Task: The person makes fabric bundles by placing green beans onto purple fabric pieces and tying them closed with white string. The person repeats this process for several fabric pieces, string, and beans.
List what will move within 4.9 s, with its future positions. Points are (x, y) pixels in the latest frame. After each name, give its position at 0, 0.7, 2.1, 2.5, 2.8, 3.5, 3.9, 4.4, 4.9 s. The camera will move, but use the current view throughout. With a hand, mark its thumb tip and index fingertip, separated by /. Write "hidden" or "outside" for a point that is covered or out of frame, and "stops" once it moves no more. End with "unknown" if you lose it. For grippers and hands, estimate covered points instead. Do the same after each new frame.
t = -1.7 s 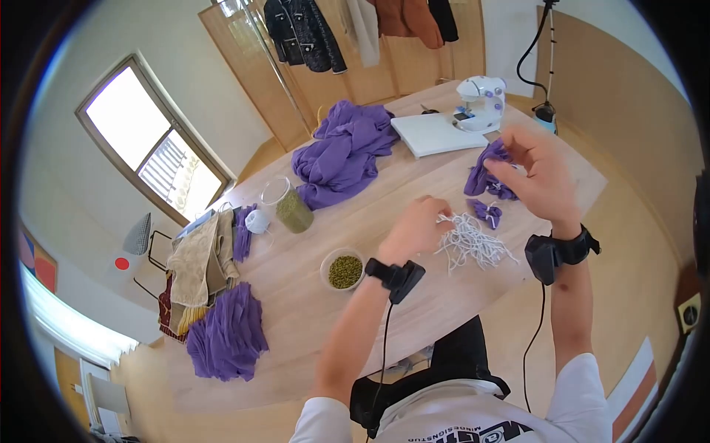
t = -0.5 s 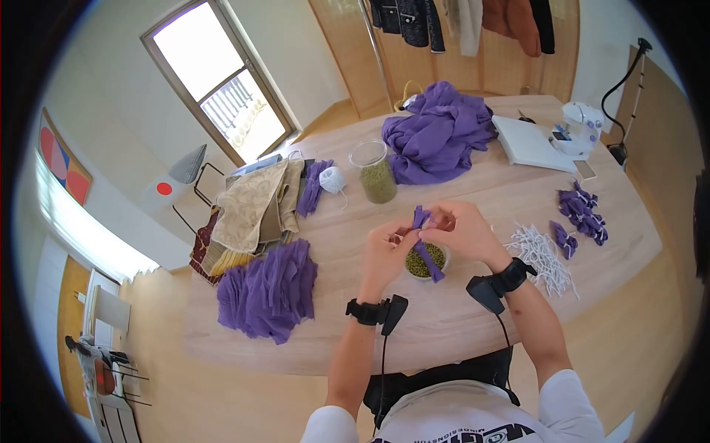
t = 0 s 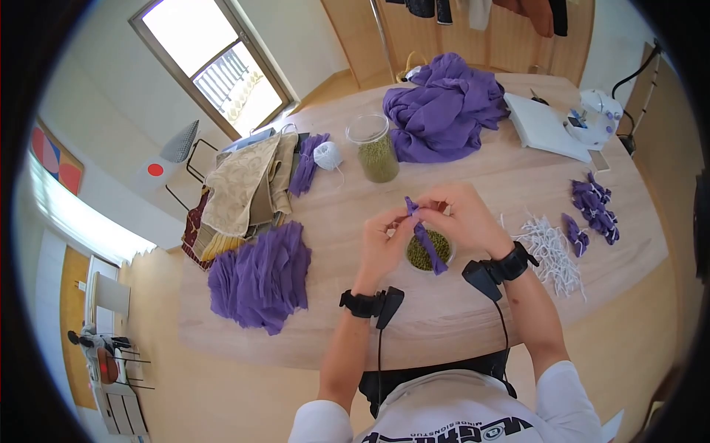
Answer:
purple fabric piece: (422, 230) (425, 205) (426, 205) (419, 194) (423, 198) (418, 202) (422, 188) (427, 177) (426, 175)
left hand: (413, 220)/(416, 212) (425, 219)/(416, 213) (422, 217)/(422, 196) (426, 211)/(413, 205) (418, 205)/(413, 199) (414, 192)/(412, 194) (409, 191)/(410, 192) (405, 189)/(404, 188) (400, 178)/(399, 177)
right hand: (421, 216)/(419, 206) (436, 202)/(436, 195) (439, 187)/(440, 184) (428, 185)/(426, 167) (425, 196)/(421, 178) (420, 195)/(413, 181) (422, 188)/(439, 180) (422, 184)/(421, 176) (423, 185)/(424, 162)

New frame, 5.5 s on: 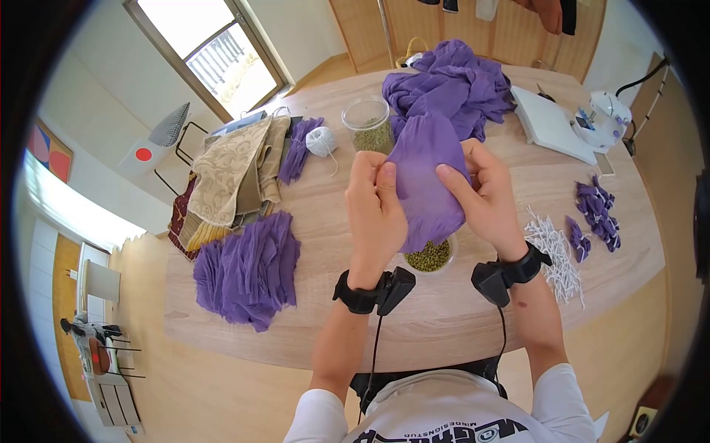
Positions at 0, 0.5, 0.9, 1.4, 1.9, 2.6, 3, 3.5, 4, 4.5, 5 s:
purple fabric piece: (426, 183) (437, 196) (442, 207) (298, 206) (235, 271) hidden hidden hidden hidden hidden hidden
purple fabric bean wrap: (575, 234) (575, 234) (575, 234) (575, 234) (575, 234) (575, 234) (575, 234) (583, 169) (440, 168) (430, 168) (428, 163)
short white string: hidden hidden hidden hidden hidden hidden hidden hidden (456, 179) (438, 175) (437, 173)
left hand: (386, 161)/(391, 169) (416, 174)/(407, 176) (429, 231)/(421, 218) (273, 212)/(273, 205) (214, 267)/(200, 256) (301, 168)/(295, 206) (295, 162)/(290, 197) (383, 162)/(375, 173) (436, 173)/(427, 142) (419, 166)/(415, 141) (417, 157)/(381, 143)
right hand: (439, 168)/(444, 167) (443, 165)/(431, 161) (453, 162)/(445, 175) (469, 149)/(464, 161) (478, 144)/(474, 153) (613, 180)/(611, 182) (588, 239)/(588, 232) (577, 195)/(585, 194) (444, 183)/(460, 163) (452, 179)/(444, 155) (451, 176)/(447, 161)

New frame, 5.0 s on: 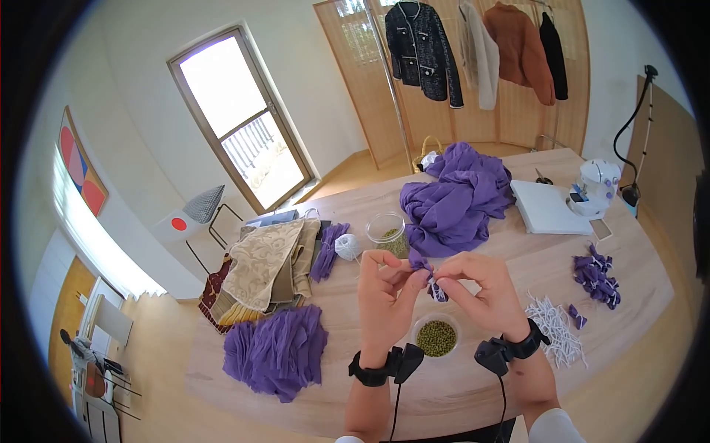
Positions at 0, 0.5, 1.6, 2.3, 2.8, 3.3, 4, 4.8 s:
left hand: (420, 272)/(394, 264) (419, 269)/(390, 269) (434, 283)/(432, 269) (427, 279)/(426, 267) (428, 283)/(428, 274) (426, 291)/(425, 283) (423, 293)/(422, 286) (428, 294)/(428, 285)

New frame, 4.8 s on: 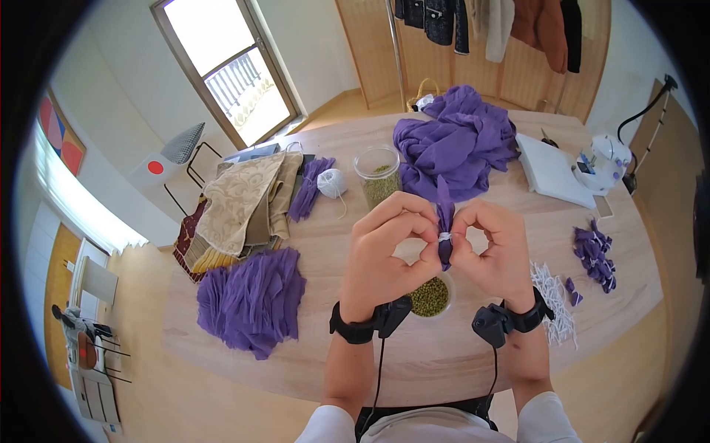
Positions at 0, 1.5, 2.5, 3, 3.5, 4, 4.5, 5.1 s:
purple fabric bean wrap: (445, 224) (457, 207) (430, 210) (398, 199) (400, 194) (412, 195) (457, 215) (438, 255)
short white string: (445, 237) (445, 212) (454, 202) (521, 205) (540, 249) hidden hidden hidden
left hand: (431, 246)/(432, 235) (434, 204)/(440, 207) (420, 198)/(424, 203) (381, 188)/(387, 193) (377, 192)/(384, 190) (393, 191)/(400, 192) (442, 219)/(444, 213) (427, 258)/(430, 254)
right hand: (453, 243)/(460, 234) (458, 212)/(464, 210) (486, 209)/(489, 207) (532, 198)/(537, 199) (553, 236)/(559, 232) (554, 268)/(555, 237) (462, 220)/(464, 223) (449, 257)/(451, 249)

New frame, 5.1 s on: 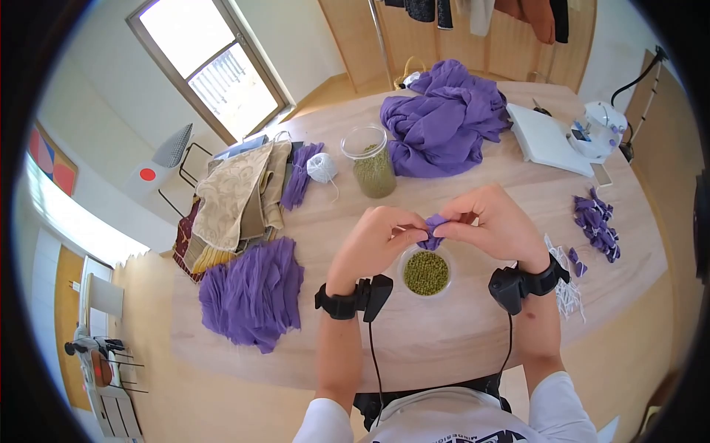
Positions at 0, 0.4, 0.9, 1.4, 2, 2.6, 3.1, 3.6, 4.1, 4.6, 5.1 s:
purple fabric bean wrap: (433, 230) (432, 249) (433, 244) (427, 241) (428, 224) (429, 219) (434, 210) (432, 217) (422, 231) (419, 236) (413, 210)
left hand: (422, 235)/(424, 231) (411, 256)/(412, 249) (430, 266)/(423, 240) (427, 249)/(425, 240) (423, 243)/(420, 234) (431, 254)/(418, 233) (433, 261)/(417, 238) (412, 244)/(413, 236) (399, 230)/(411, 224) (399, 224)/(410, 220) (407, 227)/(408, 220)
right hand: (444, 232)/(445, 223) (447, 244)/(446, 234) (439, 248)/(435, 237) (437, 236)/(431, 222) (427, 225)/(426, 212) (428, 224)/(427, 210) (425, 224)/(442, 212) (434, 212)/(443, 204) (442, 219)/(432, 177) (427, 250)/(411, 197) (425, 198)/(425, 198)

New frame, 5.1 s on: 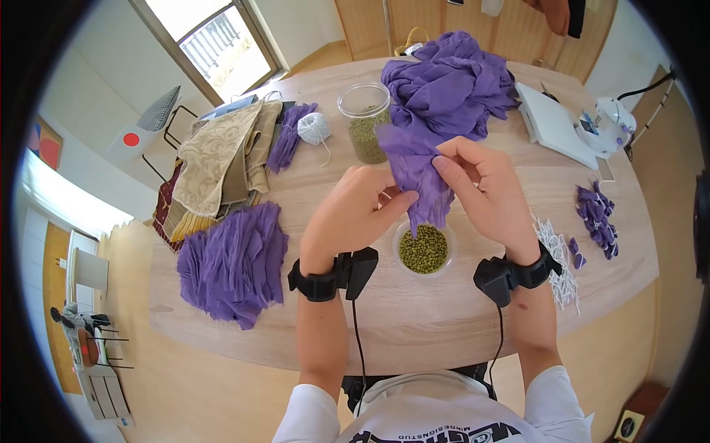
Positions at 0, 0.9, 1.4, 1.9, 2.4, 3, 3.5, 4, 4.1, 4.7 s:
purple fabric bean wrap: (418, 177) (421, 155) (381, 171) (217, 226) (217, 278) hidden hidden hidden hidden hidden
small tied purple fabric bundle: (577, 253) (577, 253) (577, 253) (577, 253) (577, 253) (577, 253) (577, 253) (567, 203) (545, 188) (458, 170)
left hand: (412, 196)/(413, 188) (398, 148)/(405, 153) (353, 174)/(365, 160) (196, 218)/(197, 220) (150, 242)/(179, 210) (219, 196)/(244, 253) (138, 269)/(214, 269) (355, 162)/(350, 176) (425, 174)/(413, 173) (434, 171)/(431, 153)
right hand: (437, 164)/(435, 164) (425, 169)/(435, 166) (412, 190)/(418, 177) (442, 174)/(444, 159) (461, 164)/(461, 147) (645, 191)/(643, 188) (580, 257)/(583, 247) (568, 217)/(575, 202) (545, 205)/(561, 187) (478, 196)/(489, 157)

